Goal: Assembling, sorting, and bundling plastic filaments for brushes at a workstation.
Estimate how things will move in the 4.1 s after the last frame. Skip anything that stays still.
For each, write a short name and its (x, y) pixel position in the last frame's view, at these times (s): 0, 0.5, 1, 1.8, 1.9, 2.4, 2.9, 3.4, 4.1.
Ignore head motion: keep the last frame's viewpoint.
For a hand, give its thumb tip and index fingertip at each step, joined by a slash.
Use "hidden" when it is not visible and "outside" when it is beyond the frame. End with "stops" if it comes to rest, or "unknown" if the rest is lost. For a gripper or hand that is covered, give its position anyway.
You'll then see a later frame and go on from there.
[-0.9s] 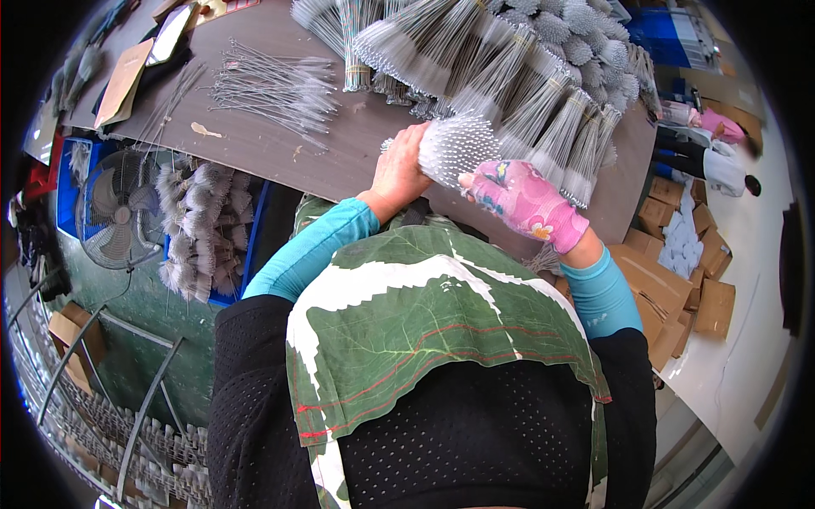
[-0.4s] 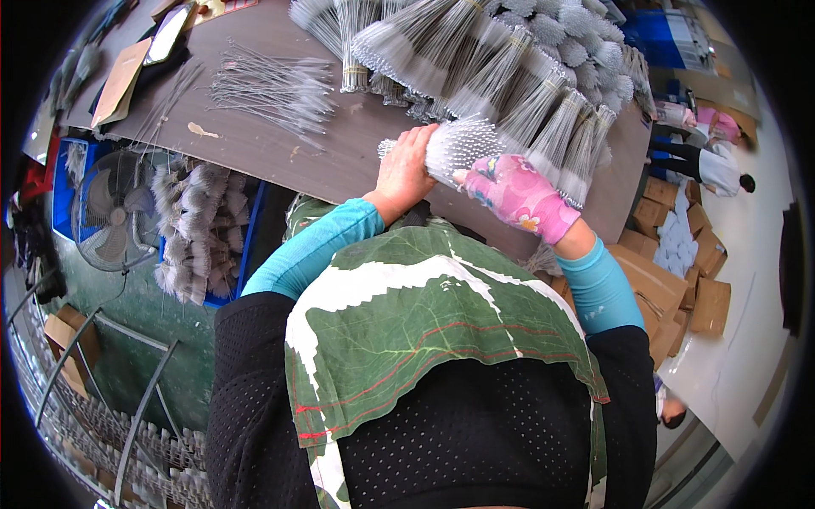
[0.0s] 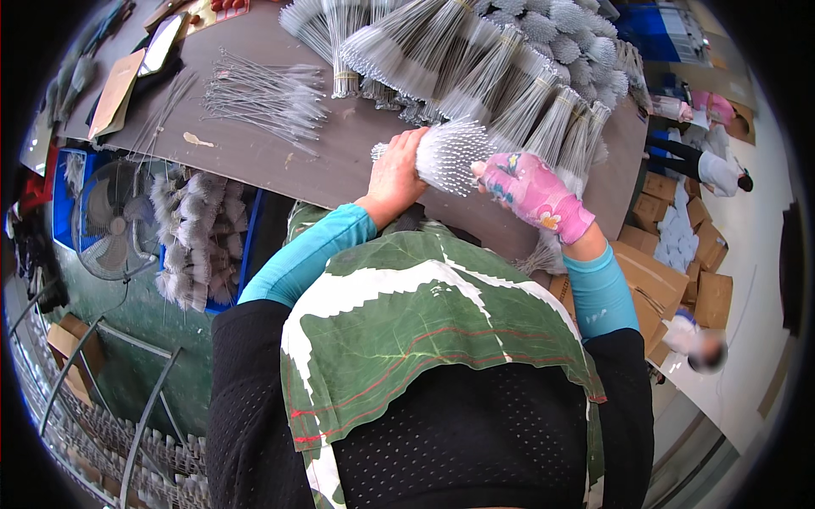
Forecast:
bundle of white-tipped thin brushes: (448, 155) (437, 159) (431, 159) (425, 196) (426, 197) (429, 199) (437, 202) stops
left hand: (424, 172)/(426, 131) (417, 169)/(417, 134) (415, 169)/(415, 137) (410, 207)/(420, 160) (403, 205)/(419, 157) (425, 162)/(428, 163) (428, 163)/(427, 157) (428, 164)/(434, 153) (429, 168)/(436, 155)
right hand: (475, 172)/(487, 191) (466, 163)/(481, 179) (473, 126)/(471, 138) (429, 158)/(429, 154) (433, 161)/(432, 156) (446, 144)/(433, 140) (465, 136)/(447, 143) (461, 153)/(467, 181) (456, 155)/(464, 183)

